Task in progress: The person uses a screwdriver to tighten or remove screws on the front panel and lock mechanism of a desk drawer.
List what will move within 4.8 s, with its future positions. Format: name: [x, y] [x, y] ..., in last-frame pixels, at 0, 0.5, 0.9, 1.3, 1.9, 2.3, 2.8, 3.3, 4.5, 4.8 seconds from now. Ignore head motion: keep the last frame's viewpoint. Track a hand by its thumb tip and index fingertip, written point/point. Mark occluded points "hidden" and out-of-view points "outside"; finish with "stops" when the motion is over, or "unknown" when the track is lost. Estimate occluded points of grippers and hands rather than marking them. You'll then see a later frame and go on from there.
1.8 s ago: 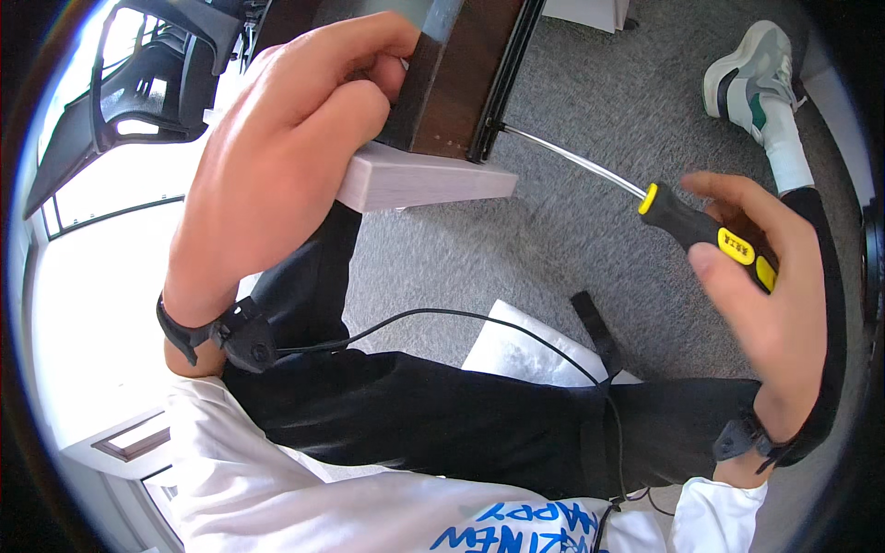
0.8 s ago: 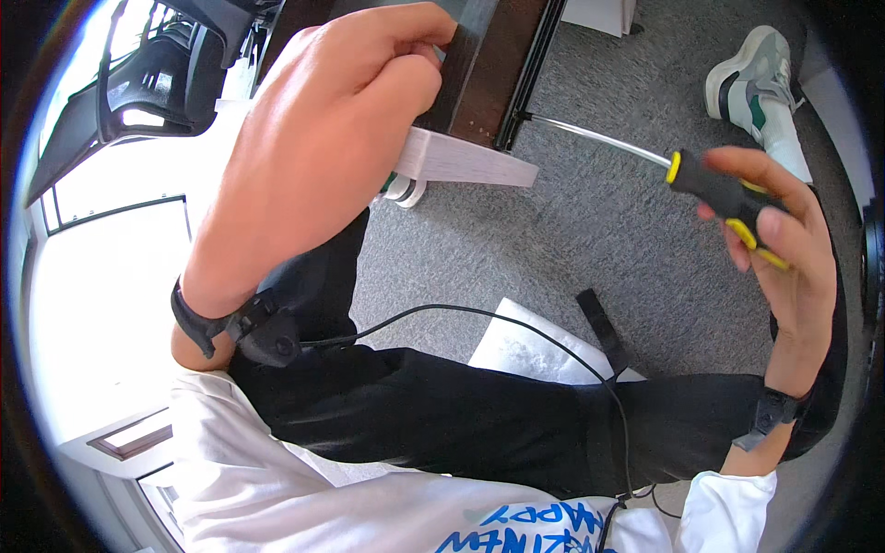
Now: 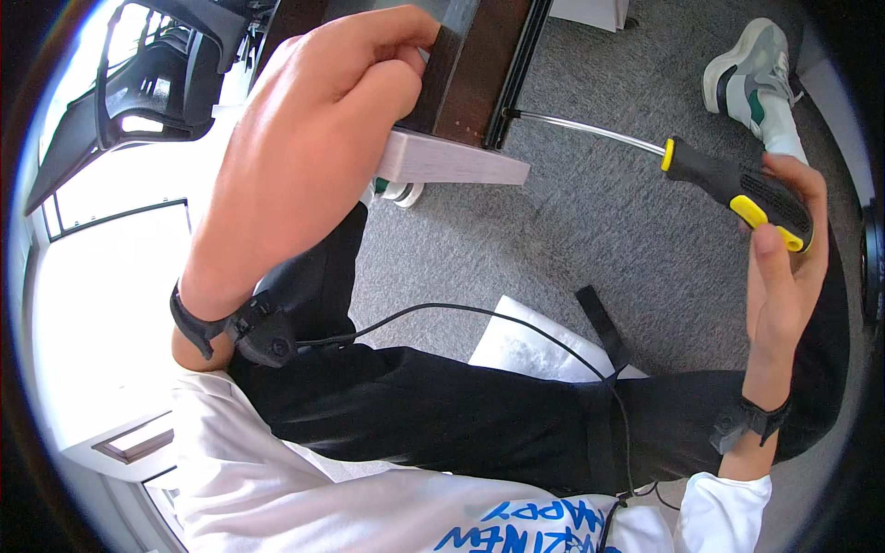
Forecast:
black and yellow screwdriver: [675, 156] [671, 161] [667, 168] [668, 175] [673, 167] [666, 164] [672, 160] [675, 169] [679, 166] [671, 166]
small metal screw: [513, 113] [515, 111] [518, 112] [522, 112] [522, 114] [516, 112] [527, 112] [532, 114] [535, 116] [524, 111]
right hand: [755, 236]/[754, 169] [766, 228]/[762, 178] [792, 210]/[728, 192] [746, 261]/[754, 195] [757, 248]/[767, 193] [777, 203]/[745, 193] [804, 217]/[749, 179] [785, 262]/[765, 171] [782, 260]/[768, 185] [774, 213]/[742, 193]

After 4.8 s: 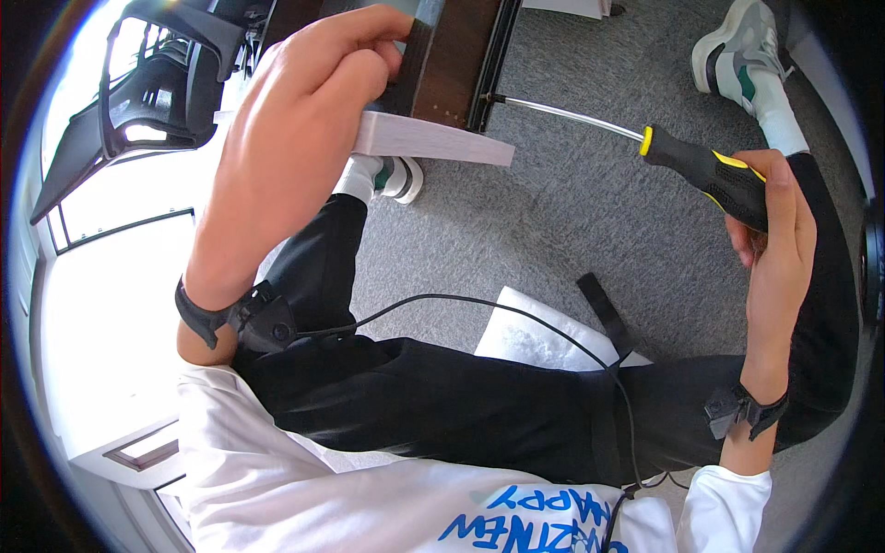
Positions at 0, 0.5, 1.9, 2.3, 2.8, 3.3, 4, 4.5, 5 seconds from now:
black and yellow screwdriver: [653, 142] [658, 133] [659, 139] [660, 132] [661, 144] [693, 127] [574, 224] stops
right hand: [763, 181]/[730, 165] [784, 184]/[738, 144] [750, 178]/[741, 142] [784, 190]/[749, 148] [778, 180]/[736, 152] [767, 203]/[777, 142] [664, 150]/[672, 136] [500, 111]/[508, 97] [506, 114]/[504, 99]

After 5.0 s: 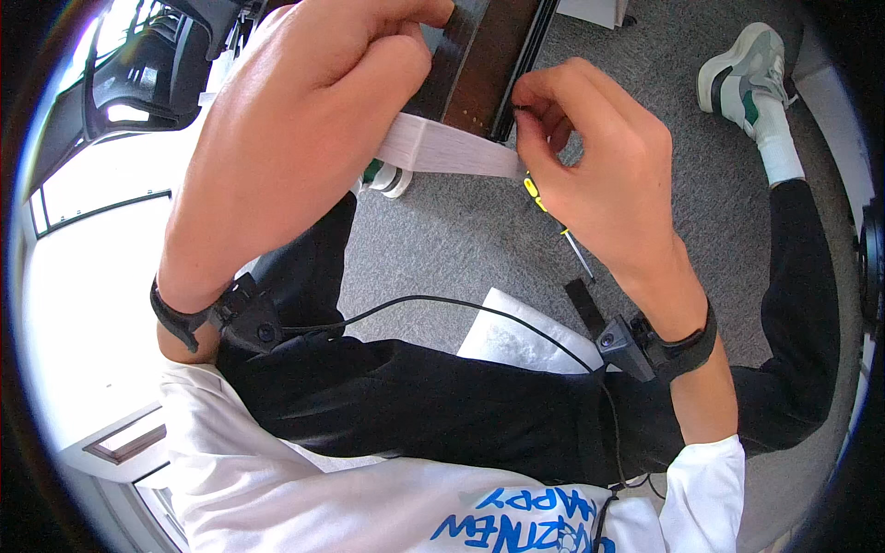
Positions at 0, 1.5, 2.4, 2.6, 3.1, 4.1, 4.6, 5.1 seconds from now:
brown drawer with pale front: [462, 66] [474, 76] [286, 22] [284, 35] [419, 11] outside outside outside
left hand: [384, 44]/[442, 18] [401, 82]/[453, 36] [424, 148]/[417, 115] [373, 140]/[376, 116] [247, 66]/[262, 55] [291, 88]/[318, 74] [301, 127]/[339, 112] [439, 272]/[471, 146]
right hand: [526, 119]/[528, 104] [596, 172]/[596, 162] [566, 198]/[559, 192] [549, 200]/[541, 194] [515, 241]/[499, 216] [638, 189]/[619, 167] [707, 196]/[688, 182] [803, 131]/[788, 127]

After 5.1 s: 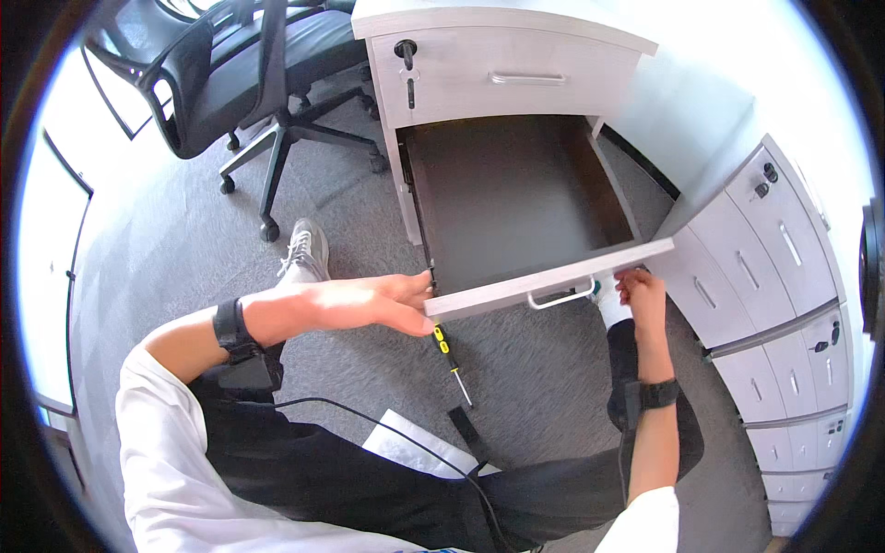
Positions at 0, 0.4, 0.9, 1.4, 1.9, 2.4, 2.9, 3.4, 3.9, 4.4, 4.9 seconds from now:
brown drawer with pale front: [523, 212] [553, 213] [563, 231] [565, 228] [563, 230] [563, 239] [576, 264] [599, 316] [605, 330] [601, 318] [599, 317]
pale wooden drawer cabinet: [505, 76] [496, 77] [479, 78] [485, 59] [481, 68] [472, 82] [483, 92] [497, 124] stops
black office chair: [249, 83] [249, 83] [249, 83] [249, 83] [249, 83] [249, 83] [249, 83] [249, 83] [230, 73] [243, 63] [236, 69]
left hand: [431, 331]/[432, 284] [492, 353]/[484, 293] [532, 397]/[512, 330] [437, 177]/[428, 190] [431, 170]/[390, 116] [419, 184]/[395, 127] [442, 195]/[413, 152] [320, 94]/[317, 65] [327, 77]/[337, 48] [235, 111]/[221, 115] [217, 126]/[193, 120]
right hand: [628, 280]/[618, 281] [641, 255]/[633, 258] [656, 285]/[654, 275] [611, 314]/[606, 295] [590, 308]/[590, 310] [600, 325]/[600, 327] [614, 366]/[614, 366] [628, 421]/[626, 416] [631, 434]/[627, 425] [630, 433]/[625, 423] [635, 427]/[629, 417]

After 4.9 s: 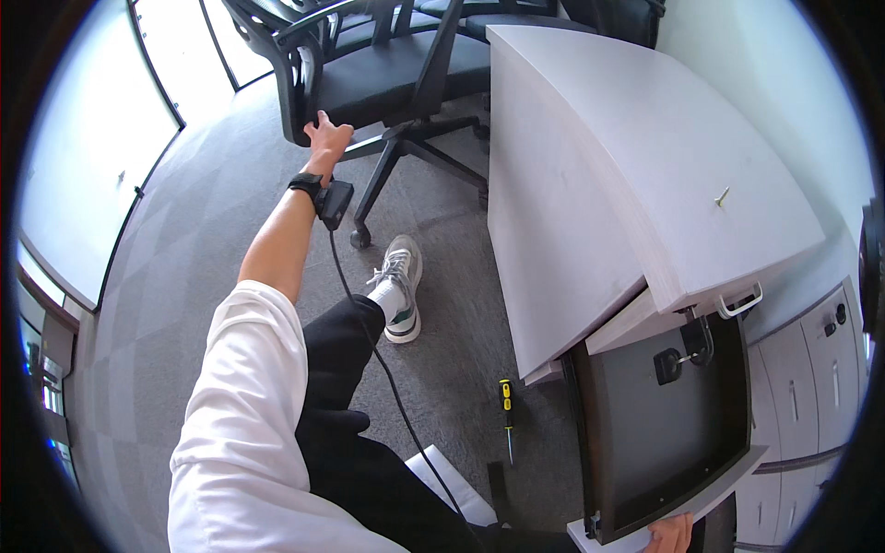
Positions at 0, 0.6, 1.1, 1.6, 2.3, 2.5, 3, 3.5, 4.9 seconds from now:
brown drawer with pale front: [664, 429] [661, 428] [674, 425] [698, 417] [704, 393] [702, 378] [700, 340] [691, 350] [694, 400]
pale wooden drawer cabinet: [622, 214] [622, 214] [622, 214] [609, 213] [629, 219] [632, 210] [636, 185] [558, 377] [558, 377]
black office chair: [371, 79] [375, 82] [347, 75] stops
left hand: [342, 130]/[317, 115] [331, 126]/[312, 117] [642, 222]/[638, 106] [695, 303]/[746, 265] [706, 262]/[748, 228] [700, 233]/[736, 203] [679, 177]/[705, 137] [609, 445]/[618, 425] [665, 442]/[677, 430]
right hand: [657, 531]/[655, 522] [658, 531]/[657, 530] [667, 522]/[669, 524] [723, 486]/[727, 487] [738, 452]/[737, 454] [747, 440]/[746, 440] [748, 412]/[744, 414] [747, 416]/[743, 418] [778, 418]/[773, 408]

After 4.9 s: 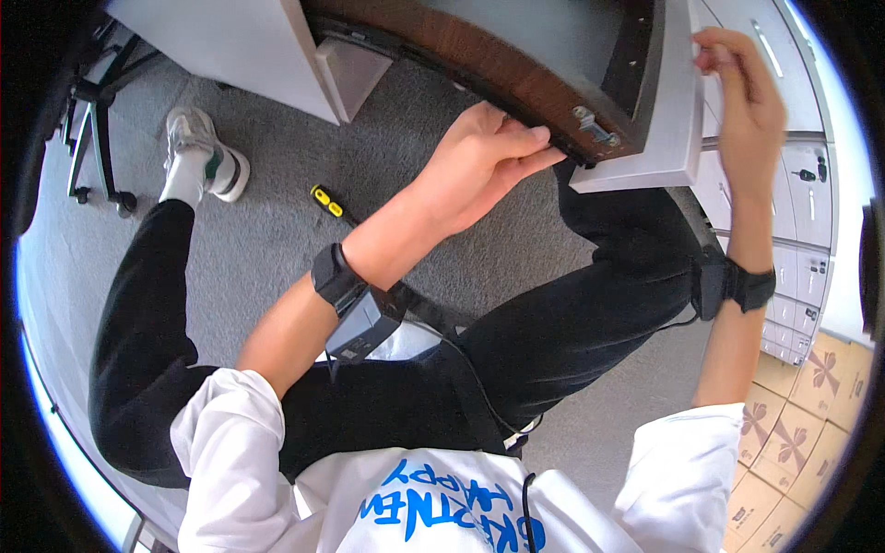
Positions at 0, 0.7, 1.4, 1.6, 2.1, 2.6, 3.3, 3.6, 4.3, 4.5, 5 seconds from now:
small metal screw: hidden [559, 213] [580, 199] [579, 196] [571, 193] [564, 197] [560, 161] [567, 153] [564, 144] stops
brown drawer with pale front: [553, 55] [575, 80] [577, 88] [574, 88] [572, 88] [578, 88] [576, 85] stops
left hand: [547, 130]/[557, 109] [542, 132]/[544, 107] [546, 127]/[544, 110] [546, 125]/[549, 110] [545, 123]/[546, 109] [545, 122]/[545, 109] [545, 123]/[537, 108] [546, 123]/[547, 113] [543, 122]/[540, 108] stops
right hand: [721, 56]/[702, 43] [566, 220]/[555, 207] [586, 202]/[573, 189] [583, 199]/[571, 186] [577, 198]/[566, 185] [569, 200]/[566, 189] [560, 175]/[568, 170] [564, 169]/[573, 167] unknown

